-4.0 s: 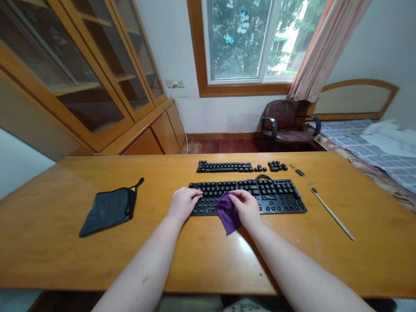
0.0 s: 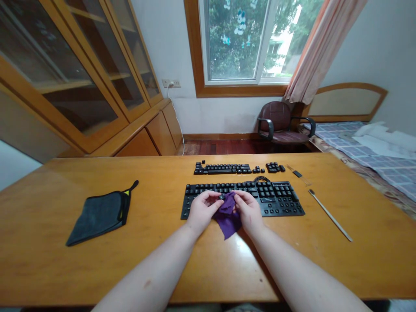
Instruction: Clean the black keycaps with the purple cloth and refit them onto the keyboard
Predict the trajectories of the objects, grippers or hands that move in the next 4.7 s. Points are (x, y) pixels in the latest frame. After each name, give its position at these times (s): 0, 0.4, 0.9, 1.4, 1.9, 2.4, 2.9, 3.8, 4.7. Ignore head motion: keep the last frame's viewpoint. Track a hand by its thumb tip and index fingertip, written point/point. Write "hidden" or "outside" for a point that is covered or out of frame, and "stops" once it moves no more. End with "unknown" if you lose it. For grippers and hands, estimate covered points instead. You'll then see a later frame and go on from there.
left hand: (223, 202)/(220, 196) (225, 204)/(221, 198) (225, 204)/(222, 200) (225, 203)/(222, 199) (222, 200)/(224, 194) (224, 203)/(223, 191) (225, 203)/(223, 198) (226, 204)/(225, 196) (223, 207)/(225, 204)
right hand: (235, 196)/(231, 192) (226, 202)/(225, 195) (227, 203)/(225, 199) (227, 202)/(226, 199) (228, 200)/(226, 197) (228, 200)/(225, 194) (227, 202)/(226, 201) (228, 201)/(226, 198) (226, 202)/(227, 202)

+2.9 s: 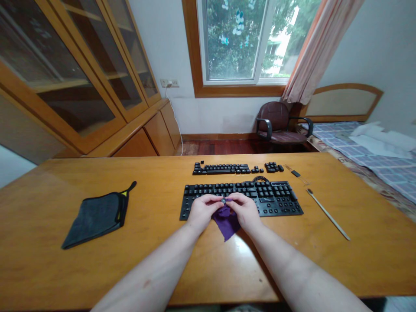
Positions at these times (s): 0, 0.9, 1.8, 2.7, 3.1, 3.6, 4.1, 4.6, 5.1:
small black keycap: (224, 200) (224, 200) hidden (219, 200) (192, 194) stops
left hand: (224, 203)/(223, 198) (225, 204)/(225, 197) (223, 207)/(224, 204) (220, 203)/(220, 197) (192, 196)/(193, 192) (194, 200)/(194, 196) (194, 199)/(194, 196) (194, 195)/(191, 185) (194, 197)/(191, 180)
right hand: (227, 202)/(225, 201) (227, 201)/(225, 198) (226, 203)/(226, 202) (231, 195)/(233, 197) stops

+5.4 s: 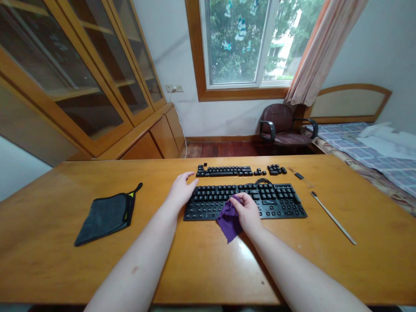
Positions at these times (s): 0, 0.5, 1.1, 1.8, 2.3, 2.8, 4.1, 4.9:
left hand: (196, 179)/(194, 173) (205, 159)/(205, 158) (205, 164)/(205, 162) stops

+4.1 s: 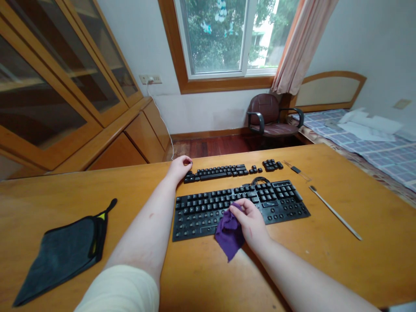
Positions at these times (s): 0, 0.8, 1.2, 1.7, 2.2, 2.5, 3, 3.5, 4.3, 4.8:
small black keycap: (190, 165) (193, 167) (193, 167) (194, 170) (194, 172) (194, 172) (194, 172) (194, 172) (194, 172) hidden
wide black keycap: hidden hidden hidden hidden hidden (185, 173) (184, 170) (186, 170) (184, 169) (205, 157)
left hand: (192, 165)/(192, 163) (194, 168)/(195, 165) (194, 165)/(195, 166) (194, 168)/(196, 167) (192, 165)/(193, 162) (188, 168)/(191, 164) (181, 177)/(185, 169) (184, 175)/(187, 170) (184, 173)/(185, 171) (203, 163)/(205, 155)

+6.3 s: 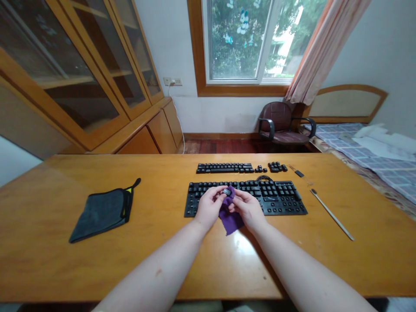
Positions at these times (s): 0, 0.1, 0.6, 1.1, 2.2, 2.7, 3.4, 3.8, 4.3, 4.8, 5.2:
left hand: (224, 195)/(227, 187) (224, 194)/(228, 187) (226, 197)/(231, 186) (225, 198)/(232, 187) (225, 196)/(224, 188) (228, 199)/(229, 192) (225, 195)/(221, 188) (226, 196)/(222, 191) (227, 197)/(221, 195) stops
right hand: (232, 198)/(229, 189) (232, 198)/(229, 189) (231, 202)/(228, 194) (232, 198)/(229, 198) (232, 196)/(228, 195) (232, 196)/(232, 193) (231, 198)/(227, 195) (232, 195)/(231, 190) (233, 197)/(228, 192) (232, 200)/(230, 198) (231, 199)/(227, 197)

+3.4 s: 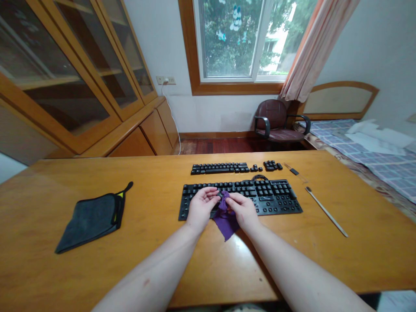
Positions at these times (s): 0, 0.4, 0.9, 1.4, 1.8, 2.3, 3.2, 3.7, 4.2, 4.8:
wide black keycap: (220, 196) (221, 196) (221, 197) (222, 198) (222, 198) (224, 196) (224, 196) (224, 198) (211, 192) (182, 188)
left hand: (220, 197)/(216, 190) (221, 198)/(216, 192) (221, 199)/(216, 197) (222, 200)/(217, 201) (222, 200)/(217, 199) (224, 202)/(220, 195) (223, 206)/(223, 186) (222, 202)/(226, 196) (211, 194)/(211, 185) (180, 190)/(181, 185)

